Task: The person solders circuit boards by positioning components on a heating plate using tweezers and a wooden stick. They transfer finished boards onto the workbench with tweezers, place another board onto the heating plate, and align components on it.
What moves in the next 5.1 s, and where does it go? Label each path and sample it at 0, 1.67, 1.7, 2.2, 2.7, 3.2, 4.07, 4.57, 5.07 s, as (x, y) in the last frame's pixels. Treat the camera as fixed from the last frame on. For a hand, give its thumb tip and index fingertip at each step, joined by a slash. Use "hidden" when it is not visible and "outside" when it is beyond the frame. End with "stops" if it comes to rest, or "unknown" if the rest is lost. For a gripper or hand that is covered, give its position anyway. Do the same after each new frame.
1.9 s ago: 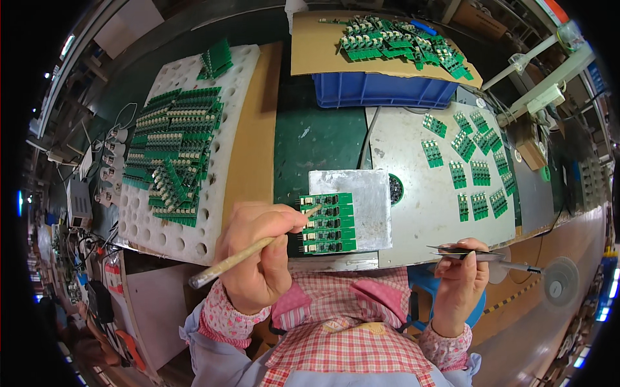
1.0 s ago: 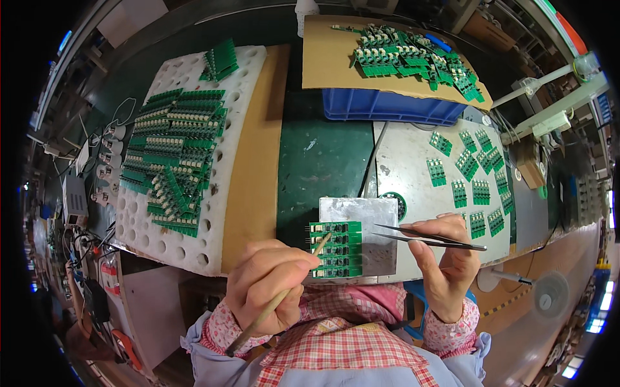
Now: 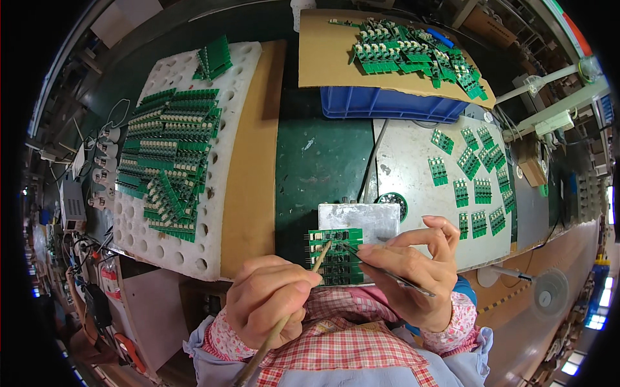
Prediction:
black metal tweezers: (388, 273) (380, 268) (380, 267) (380, 266) (399, 263) (404, 268) (382, 263) stops
right hand: (366, 268)/(367, 254) (358, 265)/(355, 248) (358, 265)/(357, 247) (359, 265)/(358, 248) (374, 259)/(375, 246) (379, 263)/(382, 252) (360, 258)/(359, 245) stops

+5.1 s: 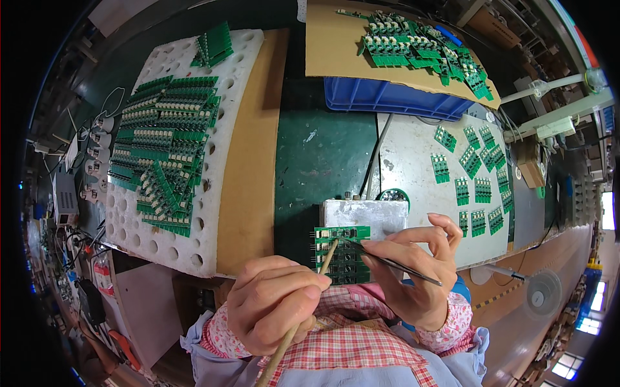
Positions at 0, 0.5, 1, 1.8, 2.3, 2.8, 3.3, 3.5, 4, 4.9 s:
black metal tweezers: (393, 263) (391, 264) (390, 263) (387, 268) (387, 266) (385, 267) (387, 270) (407, 271) (417, 261) (409, 258)
right hand: (368, 260)/(370, 245) (365, 259)/(367, 245) (363, 260)/(365, 246) (365, 263)/(368, 244) (365, 262)/(368, 244) (363, 263)/(366, 245) (365, 264)/(369, 249) (378, 262)/(383, 247) (396, 255)/(401, 245) (393, 253)/(398, 244)

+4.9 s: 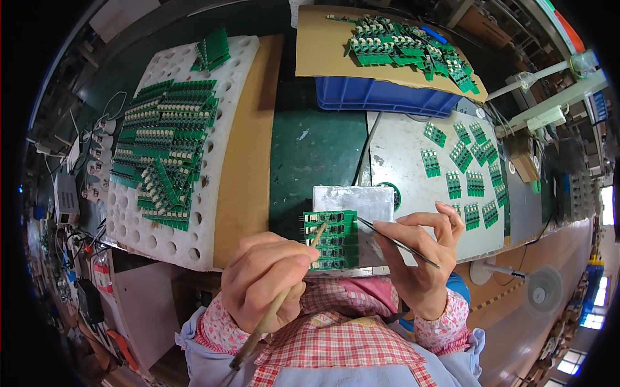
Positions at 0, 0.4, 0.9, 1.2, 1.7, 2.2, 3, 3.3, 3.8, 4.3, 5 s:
wooden stick: (283, 295) (269, 310) (275, 308) (276, 306) (283, 307) (286, 305) (289, 303) stops
black metal tweezers: (398, 243) (398, 243) (398, 243) (397, 243) (396, 247) (394, 249) (382, 270) (374, 270) (371, 269) (377, 269) (368, 266)
left hand: (308, 275)/(307, 260) (280, 285)/(284, 281) (292, 282)/(295, 278) (296, 282)/(296, 274) (302, 285)/(303, 273) (305, 293)/(303, 274) (308, 291)/(306, 273) (315, 295)/(304, 274) (313, 293)/(303, 276) (303, 283)/(301, 277) (309, 285)/(302, 279)
right hand: (382, 239)/(385, 227) (381, 239)/(385, 229) (382, 239)/(385, 229) (380, 240)/(384, 229) (379, 240)/(383, 230) (376, 243)/(381, 230) (356, 277)/(361, 247) (347, 294)/(355, 246) (348, 276)/(353, 242) (355, 266)/(356, 244) (348, 258)/(346, 238)

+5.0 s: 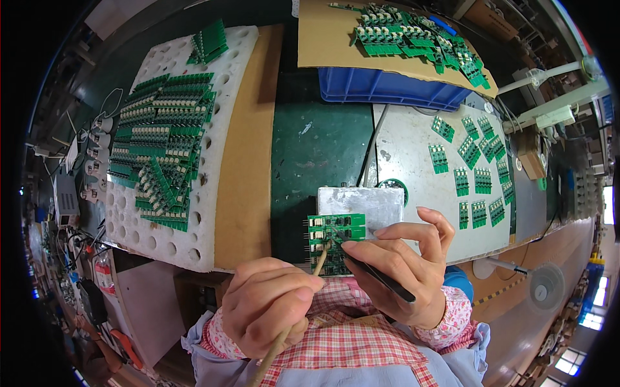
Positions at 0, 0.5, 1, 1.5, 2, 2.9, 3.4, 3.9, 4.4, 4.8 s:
wooden stick: (295, 315) (294, 315) (294, 315) (296, 314) (300, 321) (301, 324) (290, 331) (290, 339) (295, 333) (301, 329)
black metal tweezers: (375, 272) (374, 271) (377, 273) (399, 270) (414, 263) (402, 261) (403, 263) (409, 279) (405, 288) (401, 283)
left hand: (314, 298)/(306, 292) (314, 301)/(304, 292) (315, 302)/(306, 292) (310, 298)/(305, 292) (312, 296)/(312, 293) (308, 294)/(319, 289) (302, 326)/(301, 309) (310, 337)/(302, 316) (314, 322)/(307, 311) (318, 321)/(309, 312)
right hand: (354, 263)/(352, 244) (354, 268)/(351, 244) (354, 270)/(352, 246) (372, 266)/(377, 246) (392, 261)/(403, 247) (385, 257)/(388, 249) (383, 259)/(390, 249) (386, 270)/(392, 262) (379, 285)/(385, 272) (374, 280)/(379, 267)

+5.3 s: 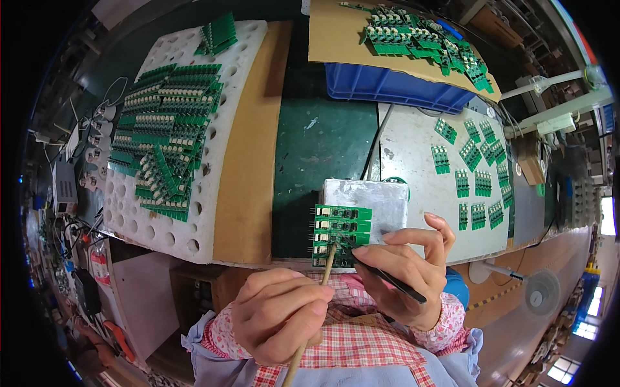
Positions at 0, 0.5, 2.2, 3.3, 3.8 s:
wooden stick: (313, 317) (313, 317) (315, 315) (282, 332) (278, 325)
black metal tweezers: (386, 276) (385, 275) (389, 280) (388, 291) (402, 294)
left hand: (324, 305)/(320, 305) (325, 303)/(322, 308) (329, 309)/(321, 313) (289, 342)/(263, 345) (305, 309)/(304, 292)
right hand: (360, 271)/(362, 252) (358, 272)/(361, 251) (365, 272)/(366, 256) (366, 286)/(370, 274) (372, 288)/(379, 277)

